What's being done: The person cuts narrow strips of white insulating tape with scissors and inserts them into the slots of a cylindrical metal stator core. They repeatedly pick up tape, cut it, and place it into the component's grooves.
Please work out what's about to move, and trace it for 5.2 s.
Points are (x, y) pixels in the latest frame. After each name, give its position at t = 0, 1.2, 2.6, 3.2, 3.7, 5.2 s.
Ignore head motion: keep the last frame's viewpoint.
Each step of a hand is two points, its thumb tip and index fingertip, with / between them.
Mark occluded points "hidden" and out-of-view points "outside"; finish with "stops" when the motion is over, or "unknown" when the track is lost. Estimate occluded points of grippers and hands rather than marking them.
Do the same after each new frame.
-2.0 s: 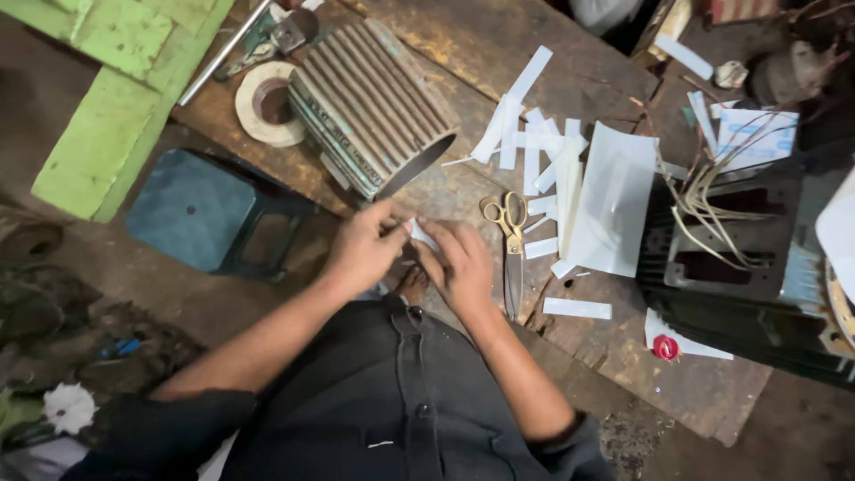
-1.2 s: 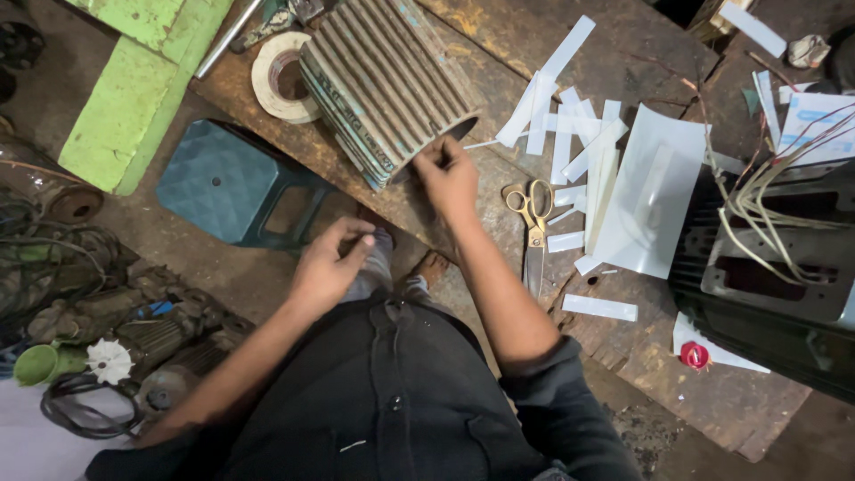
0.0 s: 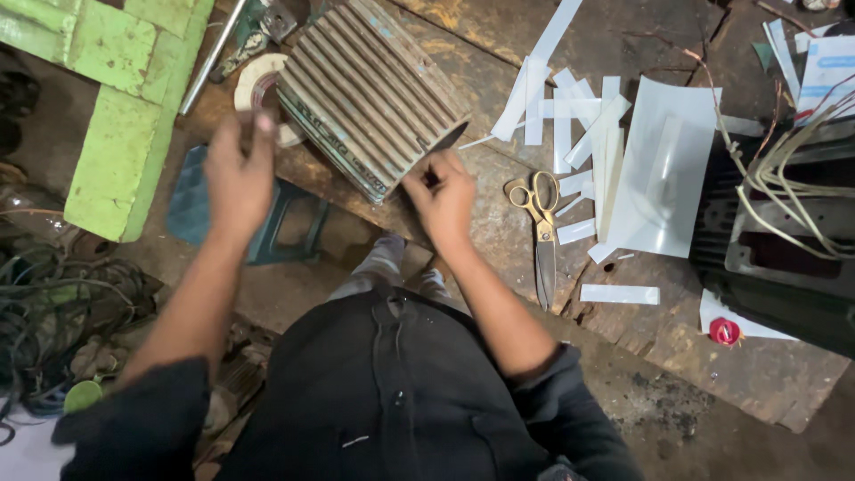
narrow white insulating strip: hidden hidden (466, 236) (450, 249) (488, 234) (473, 276)
left hand: (266, 119)/(262, 122) (267, 38)/(281, 39) (459, 252)/(464, 228) (450, 240)/(454, 227) (474, 252)/(475, 227) (469, 269)/(479, 265)
right hand: (410, 182)/(424, 178) (400, 211)/(401, 174) (492, 235)/(501, 224) (457, 271)/(464, 263) (504, 246)/(508, 232) (483, 295)/(498, 299)

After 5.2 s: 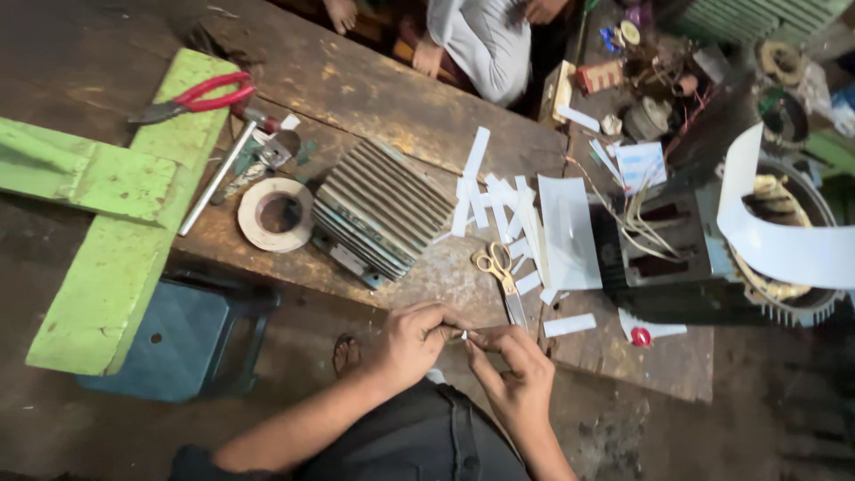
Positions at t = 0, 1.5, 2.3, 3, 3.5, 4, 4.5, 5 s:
gold-handled scissors: (506, 282) (499, 314) (498, 299) (517, 316) (510, 303) (491, 310) (486, 294) (489, 270)
narrow white insulating strip: (461, 334) (445, 276) (438, 271) (466, 334) (431, 264) (436, 282) (429, 278) (417, 268)
left hand: (455, 331)/(463, 324) (459, 315)/(471, 285) (463, 314)/(471, 300) (478, 297)/(467, 294) (475, 290)/(477, 286) (449, 326)/(462, 298) (456, 313)/(462, 301) (455, 284)/(463, 271)
right hand: (473, 347)/(485, 346) (479, 298)/(484, 283) (476, 286)/(489, 287) (485, 305)/(486, 299) (495, 290)/(507, 275) (468, 300)/(477, 291) (476, 286)/(480, 269) (485, 274)/(497, 260)

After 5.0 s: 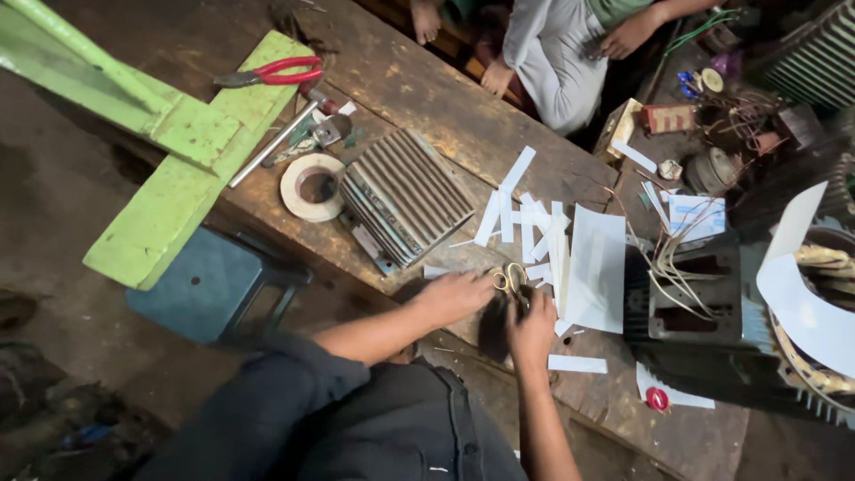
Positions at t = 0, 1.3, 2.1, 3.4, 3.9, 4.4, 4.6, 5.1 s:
ribbed cylindrical metal stator: (406, 199) (406, 199) (406, 199) (415, 216) (429, 236) (422, 210) (411, 201) (411, 201)
narrow white insulating strip: (444, 274) hidden (438, 250) hidden hidden hidden hidden hidden
narrow white insulating strip: (506, 218) (506, 218) (506, 218) (506, 218) (506, 218) (506, 218) (506, 218) (468, 272)
left hand: (477, 298)/(489, 288) (374, 307)/(373, 292) (364, 298)/(362, 285) (398, 222)/(403, 213) (401, 238)/(411, 229) (391, 239)/(406, 227) (351, 208)/(357, 198) (385, 307)/(391, 299)
right hand: (510, 296)/(526, 285) (429, 242)/(437, 235) (436, 262)/(441, 256) (472, 355)/(473, 341) (491, 382)/(488, 365) (492, 332)/(498, 321) (531, 295)/(543, 287) (442, 340)/(469, 310)

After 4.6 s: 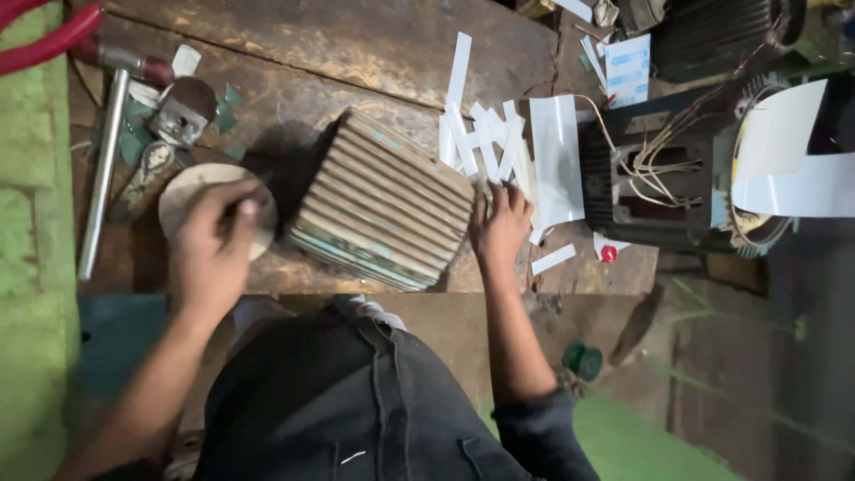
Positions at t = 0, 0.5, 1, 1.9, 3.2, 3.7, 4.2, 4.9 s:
gold-handled scissors: (496, 246) (496, 246) (496, 246) (496, 246) (496, 246) (496, 246) (496, 246) (472, 245)
narrow white insulating strip: (462, 144) (436, 229) (489, 337) (564, 368) (546, 375) (529, 349) (532, 339) (440, 242)
left hand: (251, 206)/(250, 186) (370, 319)/(372, 306) (442, 302)/(438, 290) (496, 314)/(484, 295) (484, 310)/(488, 300) (489, 305)/(492, 290) (486, 295)/(480, 289) (447, 263)/(449, 235)
right hand: (482, 198)/(490, 185) (414, 285)/(430, 243) (464, 302)/(465, 293) (516, 312)/(519, 307) (503, 319)/(506, 307) (489, 289)/(486, 284) (497, 297)/(499, 292) (450, 237)/(461, 227)

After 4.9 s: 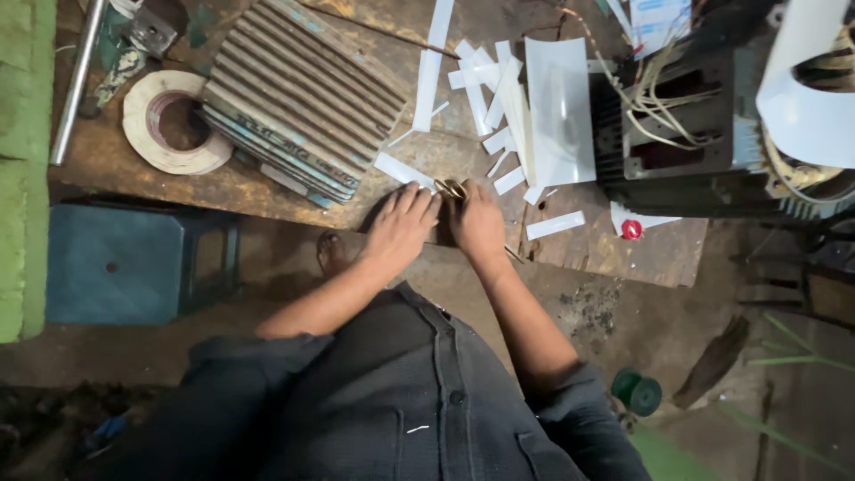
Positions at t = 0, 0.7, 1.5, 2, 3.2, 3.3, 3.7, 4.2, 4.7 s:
gold-handled scissors: (470, 207) (474, 222) (509, 225) (494, 201) (488, 179) stops
narrow white insulating strip: (405, 174) (416, 179) (455, 206) (396, 174) (387, 181) (407, 166) (403, 211) (335, 164) (342, 169)
left hand: (436, 218)/(439, 188) (431, 223)/(436, 200) (455, 228)/(445, 211) (450, 193)/(447, 185) (436, 211)/(447, 198) (429, 200)/(441, 183) (387, 201)/(379, 191) (304, 251)/(297, 240) (294, 263)/(284, 252)
right hand: (449, 199)/(462, 189) (456, 203)/(460, 188) (467, 212)/(468, 210) (477, 195)/(491, 186) (479, 172)/(497, 163) (472, 185)/(490, 165) (398, 223)/(404, 195) (338, 165)/(336, 155) (336, 166)/(338, 161)

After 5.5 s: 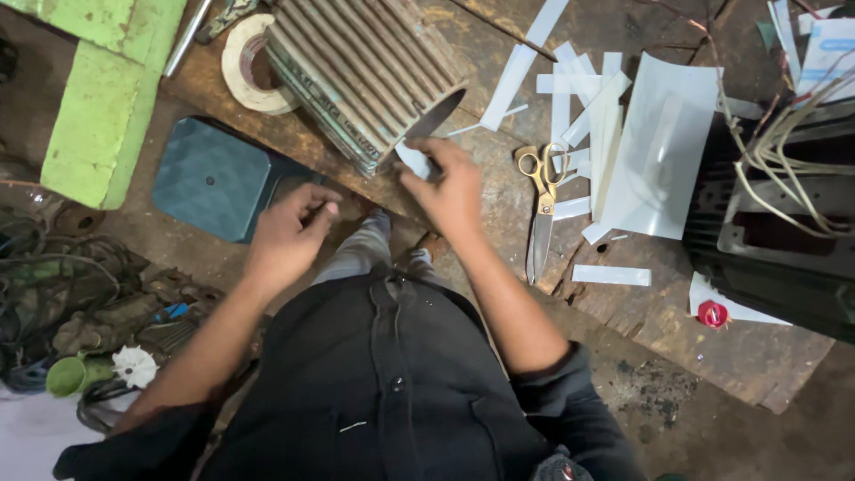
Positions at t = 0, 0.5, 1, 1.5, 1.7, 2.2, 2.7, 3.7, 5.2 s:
ribbed cylindrical metal stator: (366, 69) (366, 69) (366, 69) (366, 69) (366, 69) (366, 69) (366, 69) (366, 69) (499, 205)
left hand: (333, 209)/(333, 198) (333, 214)/(331, 201) (300, 158)/(299, 151) (261, 17)/(299, 18) (263, 19)/(298, 22) (267, 13)/(281, 8) (267, 12)/(276, 1) (279, 27)/outside (317, 150)/(330, 104)
right hand: (409, 171)/(414, 152) (404, 152)/(410, 148) (408, 160)/(413, 151) (406, 167)/(415, 153) (403, 158)/(412, 153) (410, 143)/(425, 135) (407, 140)/(423, 132) (413, 148)/(424, 132) (542, 342)/(548, 318)

